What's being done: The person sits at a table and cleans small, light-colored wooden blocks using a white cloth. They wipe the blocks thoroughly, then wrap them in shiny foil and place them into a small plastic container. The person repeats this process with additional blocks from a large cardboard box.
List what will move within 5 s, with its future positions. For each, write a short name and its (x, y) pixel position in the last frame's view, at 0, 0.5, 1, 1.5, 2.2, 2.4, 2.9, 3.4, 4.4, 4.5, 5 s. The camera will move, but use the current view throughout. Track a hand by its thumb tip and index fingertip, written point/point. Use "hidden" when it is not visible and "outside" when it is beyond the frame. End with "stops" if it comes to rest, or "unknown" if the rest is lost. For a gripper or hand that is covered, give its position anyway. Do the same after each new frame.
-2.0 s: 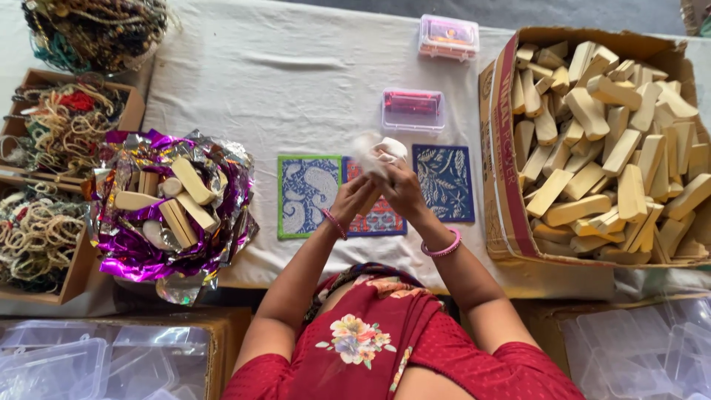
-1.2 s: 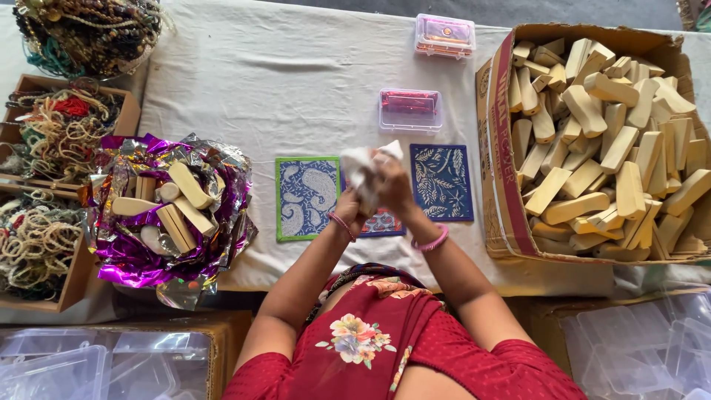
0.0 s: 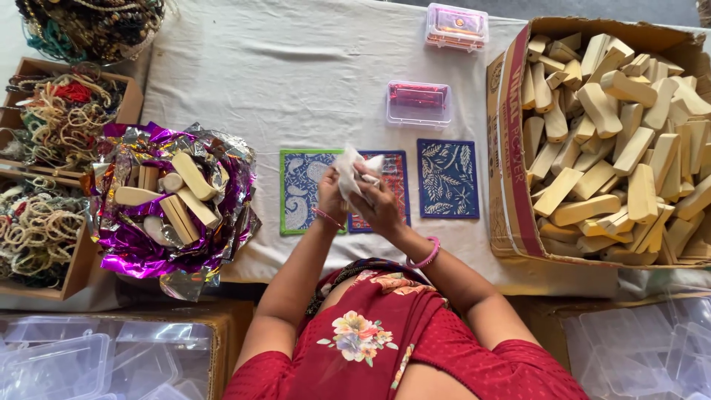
white wiping cloth: (352, 172) (353, 173) (362, 170) (370, 169) (388, 164) (357, 191) (371, 167) (399, 142) (354, 187) (349, 189) (355, 184)
pair of light wooden blocks: hidden hidden (361, 205) (372, 208) (369, 198) (366, 193) (359, 183) (375, 187) hidden hidden hidden
left hand: (344, 167)/(339, 157) (354, 173)/(367, 168) (360, 179)/(371, 174) (371, 183)/(380, 172) (366, 176)/(374, 163) (347, 170)/(379, 167) (375, 197)/(367, 173) (369, 178)/(374, 166) (353, 180)/(366, 173) (349, 177)/(363, 167) (345, 171)/(359, 167)
right hand: (353, 192)/(357, 181) (352, 190)/(351, 176) (365, 184)/(367, 167) (381, 176)/(381, 164) (384, 180)/(387, 171) (352, 217)/(351, 198) (384, 177)/(386, 173) (399, 154)/(402, 142) (352, 218)/(360, 198) (347, 233)/(344, 213) (353, 192)/(345, 175)

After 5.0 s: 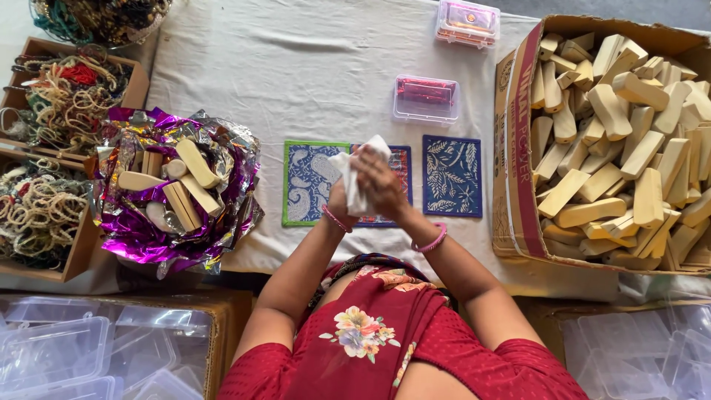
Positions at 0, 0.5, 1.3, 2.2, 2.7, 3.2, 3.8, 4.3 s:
white wiping cloth: (358, 173) (360, 188) (359, 171) (384, 170) (384, 170) (384, 170) (381, 162) (360, 170)
pair of light wooden blocks: hidden (352, 164) (347, 196) (354, 190) (357, 193) (362, 195) (360, 191) hidden
dark patterned cloth: (367, 261) (367, 261) (367, 261) (367, 261) (357, 272) (477, 256) hidden hidden
left hand: (348, 160)/(362, 156) (345, 157)/(344, 147) (355, 204)/(329, 168) (352, 203)/(347, 177) (355, 208)/(352, 183) (359, 206)/(357, 181) (354, 204)/(353, 180) (360, 199)/(352, 178)
right hand: (355, 182)/(348, 163) (370, 196)/(367, 186) (358, 189)/(353, 173) (365, 252)/(359, 232) (373, 278)/(373, 269) (487, 248)/(491, 246) (378, 182)/(388, 159) (352, 196)/(351, 178)

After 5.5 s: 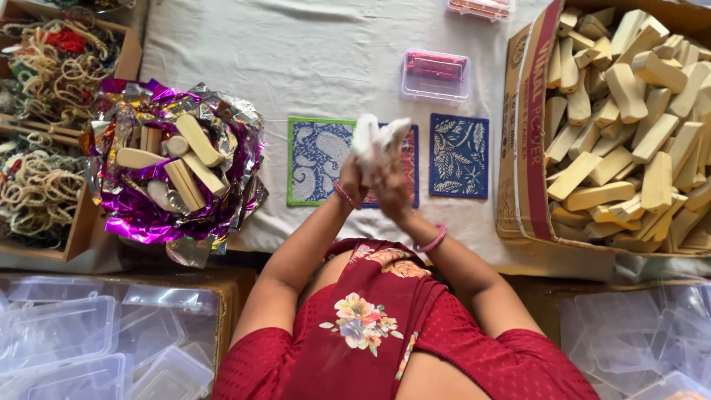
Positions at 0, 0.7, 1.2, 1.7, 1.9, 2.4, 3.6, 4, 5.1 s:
white wiping cloth: (375, 142) (349, 158) (367, 152) (345, 163) (384, 124) (364, 130) (367, 153) (389, 129) (361, 149)
pair of light wooden blocks: hidden (374, 147) (362, 144) (349, 142) (366, 168) (360, 172) hidden (369, 176) (375, 174)
left hand: (362, 147)/(382, 142) (353, 149)/(368, 143) (358, 166)/(357, 146) (338, 141)/(350, 138) (357, 150)/(369, 151) (355, 152)/(367, 148) (356, 149)/(364, 142) (362, 157)/(375, 152) (358, 145)/(368, 145)
right hand: (377, 166)/(378, 144) (351, 174)/(345, 163) (376, 164)/(372, 143) (357, 176)/(350, 160) (380, 132)/(381, 112) (370, 152)/(365, 137) (371, 166)/(370, 149) (392, 142)/(391, 131) (362, 164)/(368, 144)

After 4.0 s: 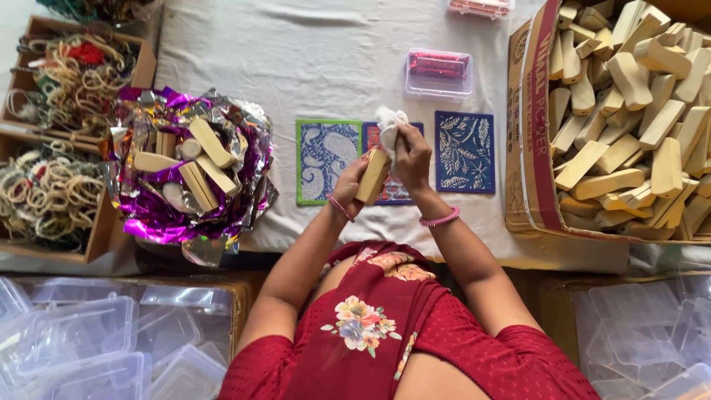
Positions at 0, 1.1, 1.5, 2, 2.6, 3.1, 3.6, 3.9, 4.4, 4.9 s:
white wiping cloth: (390, 128) (362, 149) (407, 127) (378, 155) (404, 117) (358, 145) (396, 125) (367, 150) (368, 155) (417, 137)
pair of light wooden blocks: (372, 176) (378, 174) (380, 173) (351, 153) (381, 163) (383, 127) (375, 161) (350, 164) hidden hidden
left hand: (364, 157)/(378, 151) (361, 146)/(371, 145) (379, 160)/(385, 148) (350, 149)/(336, 145) (368, 161)/(382, 166) (358, 156)/(371, 151) (359, 157)/(378, 160) (352, 157)/(357, 149) (355, 153)/(372, 146) (380, 158)/(384, 136)
right hand: (393, 140)/(392, 129) (364, 163)/(369, 143) (411, 134)/(404, 125) (379, 163)/(381, 153) (397, 130)/(396, 121) (360, 169)/(359, 161) (394, 141)/(395, 127) (370, 174)/(373, 159) (366, 162)/(368, 147) (407, 138)/(424, 118)

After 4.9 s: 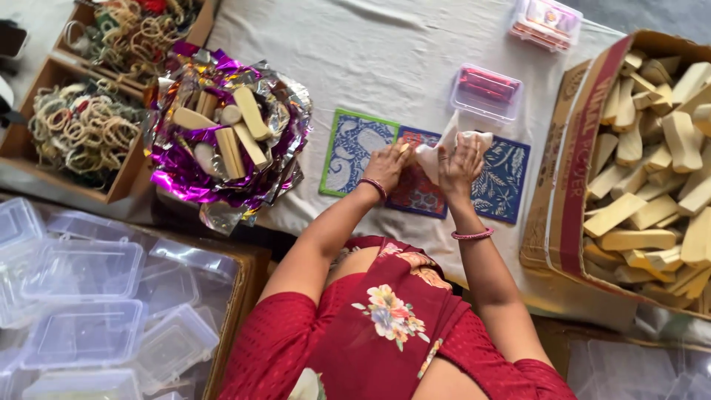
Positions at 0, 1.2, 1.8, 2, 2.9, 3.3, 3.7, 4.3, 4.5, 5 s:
white wiping cloth: (447, 150) (422, 148) (422, 148) (422, 148) (422, 148) (422, 148) (422, 148) (422, 148) (422, 148) (455, 145)
pair of light wooden blocks: hidden (378, 160) (378, 160) (378, 160) (378, 160) (378, 160) (381, 175) (373, 164) (372, 166) (378, 173)
purple and silver foil sheet: hidden (261, 95) (260, 95) (256, 97) (290, 118) (319, 127) (329, 131) (357, 142) (365, 144) (371, 149)
left hand: (407, 164)/(415, 142) (244, 122)/(212, 104) (237, 118)/(213, 100) (237, 121)/(220, 100) (247, 117)/(227, 103) (351, 150)/(351, 143) (360, 154)/(357, 142) (367, 201)/(381, 187) (360, 195)/(367, 181) (370, 184)/(374, 163)
right hand: (439, 148)/(459, 131) (262, 128)/(266, 118) (259, 116)/(266, 114) (258, 117)/(263, 120) (336, 119)/(335, 122) (380, 144)/(379, 141) (392, 192)/(392, 166) (379, 178)/(383, 157) (375, 177)/(382, 156) (409, 157)/(427, 137)

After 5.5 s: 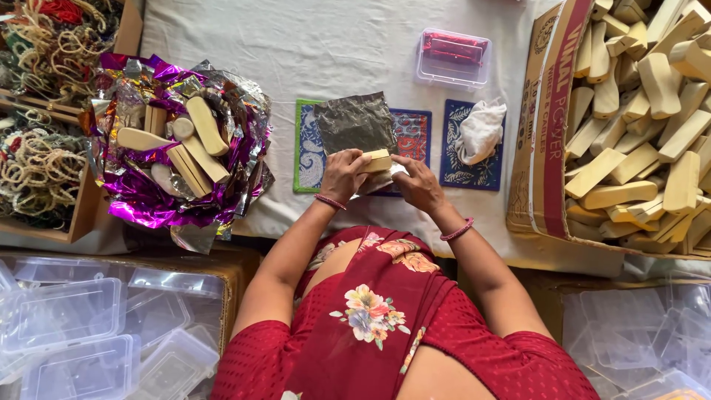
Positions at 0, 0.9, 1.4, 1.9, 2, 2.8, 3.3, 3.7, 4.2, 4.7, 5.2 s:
left hand: (366, 175)/(369, 157) (363, 147)/(359, 150) (367, 157)/(359, 157) (369, 161)/(366, 153) (372, 172)/(370, 160) (362, 163)/(362, 146) (365, 171)/(369, 125) (370, 171)/(363, 132) (360, 169)/(361, 150) (361, 166)/(360, 149) (364, 161)/(362, 147)
right hand: (398, 180)/(397, 176) (383, 143)/(387, 142) (375, 173)/(372, 158) (381, 177)/(375, 157) (380, 175)/(375, 153) (383, 134)/(389, 121) (376, 166)/(367, 148) (375, 163)/(367, 144) (372, 137)/(381, 110) (378, 143)/(386, 134) (375, 146)/(376, 141)

